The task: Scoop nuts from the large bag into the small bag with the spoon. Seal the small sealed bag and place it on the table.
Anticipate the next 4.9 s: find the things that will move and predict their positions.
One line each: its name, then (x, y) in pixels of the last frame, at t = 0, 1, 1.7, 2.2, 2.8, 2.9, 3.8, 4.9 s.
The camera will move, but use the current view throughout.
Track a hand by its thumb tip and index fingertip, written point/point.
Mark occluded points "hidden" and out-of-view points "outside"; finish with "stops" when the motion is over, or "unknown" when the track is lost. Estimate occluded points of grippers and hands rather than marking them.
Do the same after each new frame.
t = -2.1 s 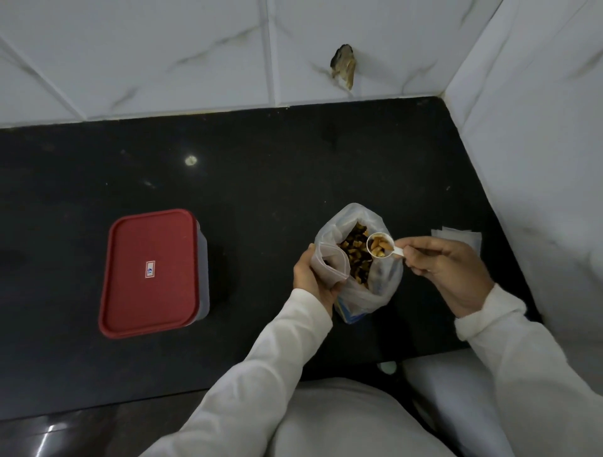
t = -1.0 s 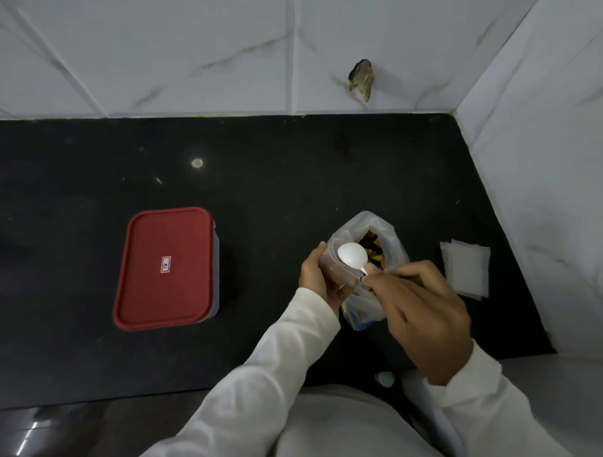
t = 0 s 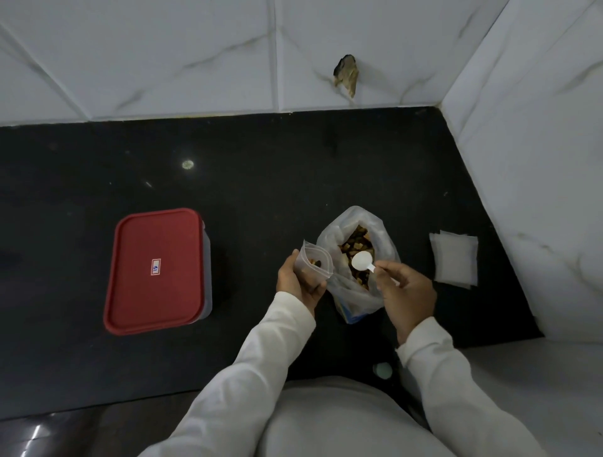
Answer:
white plastic measuring spoon: (371, 268) (389, 281) stops
small clear zip bag: (313, 266) (301, 251) (294, 252) (297, 263) (299, 265) (297, 264) (281, 216) (276, 213)
left hand: (301, 252)/(310, 256) (279, 240)/(280, 226) (280, 234)/(286, 235) (291, 243)/(293, 242) (288, 245)/(289, 255) (286, 243)/(288, 254) (267, 207)/(271, 212) (307, 202)/(312, 194)
right hand: (377, 270)/(374, 261) (317, 256)/(317, 248) (310, 233)/(314, 229) (303, 235)/(319, 218) (313, 237)/(311, 237) (313, 236)/(309, 236) (286, 211)/(287, 212) (334, 207)/(337, 196)

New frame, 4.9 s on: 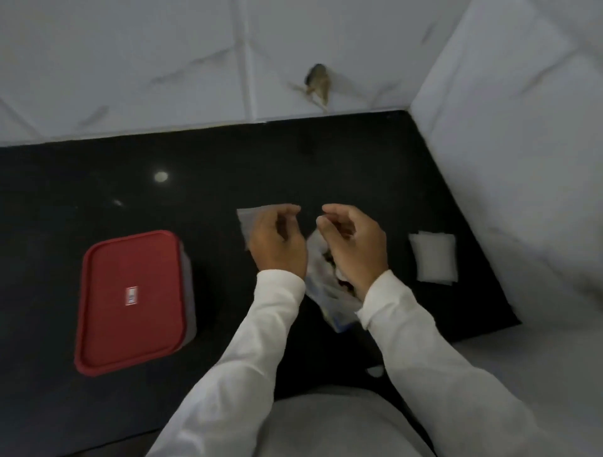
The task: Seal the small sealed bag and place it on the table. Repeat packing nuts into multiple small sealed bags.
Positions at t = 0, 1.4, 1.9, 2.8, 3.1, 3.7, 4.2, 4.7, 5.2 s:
small clear zip bag: (435, 256) (466, 254) (386, 256) (294, 274) (298, 273) (295, 269) (293, 277) (306, 292) (298, 289)
left hand: (293, 216)/(298, 208) (453, 234)/(452, 228) (368, 233)/(367, 228) (295, 258)/(282, 249) (300, 264)/(291, 278) (313, 297)/(295, 243) (312, 286)/(294, 262) (314, 301)/(310, 274) (317, 298)/(303, 279)
right hand: (321, 220)/(323, 208) (475, 250)/(469, 251) (403, 244)/(401, 240) (312, 272)/(311, 264) (297, 274)/(303, 274) (310, 265)/(309, 261) (301, 274)/(298, 249) (307, 275)/(311, 229) (291, 286)/(297, 237)

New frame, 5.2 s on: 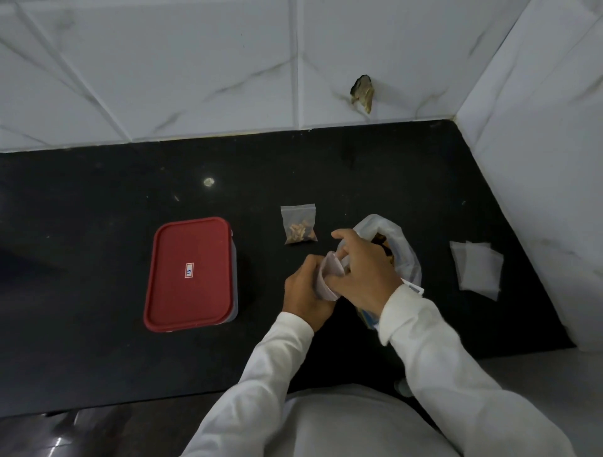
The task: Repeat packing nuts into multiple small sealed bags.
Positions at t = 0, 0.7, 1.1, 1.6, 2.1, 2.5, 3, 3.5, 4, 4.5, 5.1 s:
white plastic measuring spoon: (412, 287) (396, 278) (396, 276) (404, 250) (387, 262) (380, 268) (386, 264) (405, 249) (379, 258) (355, 257) (414, 247)
small clear zip bag: (329, 277) (329, 271) (340, 261) (339, 272) (339, 272) (340, 275) (341, 271) (346, 265) (346, 266) (341, 263) (338, 259)
left hand: (346, 289)/(334, 269) (351, 279)/(338, 270) (364, 269)/(354, 261) (362, 281)/(351, 271) (361, 281)/(352, 271) (359, 285)/(351, 276) (358, 282)/(349, 274) (364, 273)/(352, 260) (364, 275)/(348, 253) (365, 265)/(347, 251) (357, 262)/(345, 256)
right hand: (323, 273)/(331, 229) (402, 291)/(408, 280) (403, 281)/(402, 273) (401, 252)/(404, 252) (386, 261)/(386, 263) (384, 269)/(379, 267) (395, 268)/(385, 262) (419, 251)/(406, 245) (386, 255)/(376, 251) (380, 275)/(364, 260) (422, 252)/(419, 243)

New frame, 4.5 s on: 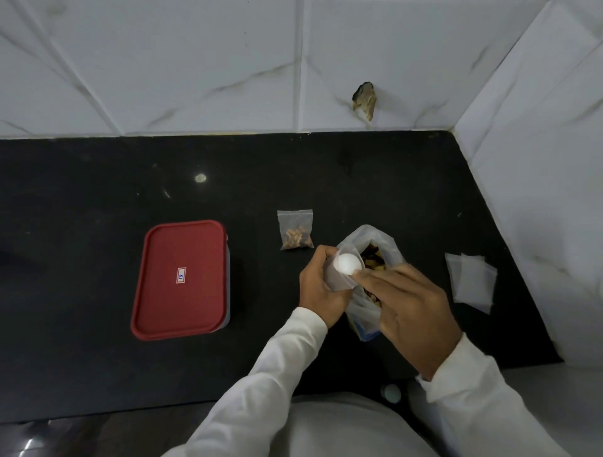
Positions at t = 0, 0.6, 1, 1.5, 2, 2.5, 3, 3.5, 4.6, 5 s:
white plastic measuring spoon: (356, 270) (415, 262) (381, 259) (383, 277) (380, 281) (389, 281) (398, 273) (376, 283) (417, 266) (390, 282)
small clear zip bag: (339, 273) (336, 269) (345, 274) (347, 276) (343, 277) (347, 279) (349, 280) (350, 282) (331, 273) (337, 277)
left hand: (364, 277)/(346, 261) (355, 273)/(343, 266) (362, 278)/(351, 275) (366, 282)/(356, 278) (363, 283)/(353, 278) (366, 286)/(357, 277) (370, 283)/(357, 272) (376, 287)/(361, 273) (362, 286)/(349, 272) (366, 288)/(355, 274)
right hand: (381, 290)/(364, 273) (422, 267)/(420, 258) (387, 289)/(382, 272) (392, 281)/(385, 279) (384, 277)/(375, 277) (398, 281)/(388, 278) (411, 274)/(399, 268) (382, 276)/(372, 271) (429, 271)/(421, 260) (396, 281)/(390, 279)

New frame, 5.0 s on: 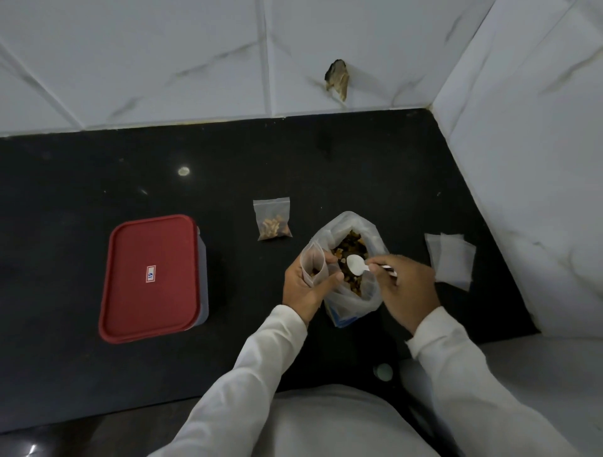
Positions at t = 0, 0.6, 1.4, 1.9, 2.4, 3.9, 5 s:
white plastic measuring spoon: (367, 267) (356, 284) (366, 275) (359, 262) (330, 269) (374, 277) (374, 277)
small clear zip bag: (314, 265) (311, 266) (313, 263) (321, 267) (319, 268) (293, 266) (293, 273)
left hand: (343, 274)/(332, 261) (339, 271)/(333, 265) (340, 266)/(328, 261) (347, 272)/(336, 260) (343, 270)/(330, 263) (314, 275)/(295, 260) (290, 256)/(290, 252)
right hand: (373, 265)/(367, 263) (360, 276)/(356, 284) (377, 277)/(366, 272) (373, 260)/(359, 255) (347, 291)/(338, 274) (299, 282)/(299, 278) (307, 245)/(301, 247)

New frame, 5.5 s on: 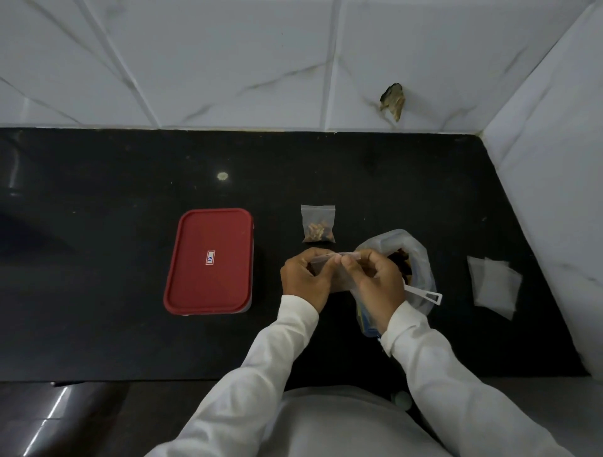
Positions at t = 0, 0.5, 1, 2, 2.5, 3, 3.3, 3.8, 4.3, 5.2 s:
small clear zip bag: (338, 270) (336, 274) (325, 259) (318, 238) stops
small clear zip bag: (498, 287) (498, 287) (498, 287) (498, 287) (498, 287) (498, 287) (498, 287) (503, 283) (563, 287) (346, 269)
left hand: (340, 257)/(340, 255) (329, 256)/(334, 260) (308, 239)/(314, 243) (301, 227)/(297, 225) (376, 233)/(378, 227) (512, 272)/(505, 261) (521, 281)/(498, 261) (519, 283)/(500, 271) (562, 276)/(529, 257) (335, 250)/(335, 260)
right hand: (343, 256)/(343, 258) (352, 257)/(351, 264) (337, 244)/(338, 247) (337, 226)/(339, 218) (383, 254)/(393, 241) (519, 298)/(527, 292) (505, 293)/(523, 288) (518, 294)/(526, 289) (589, 294)/outside (362, 260)/(362, 259)

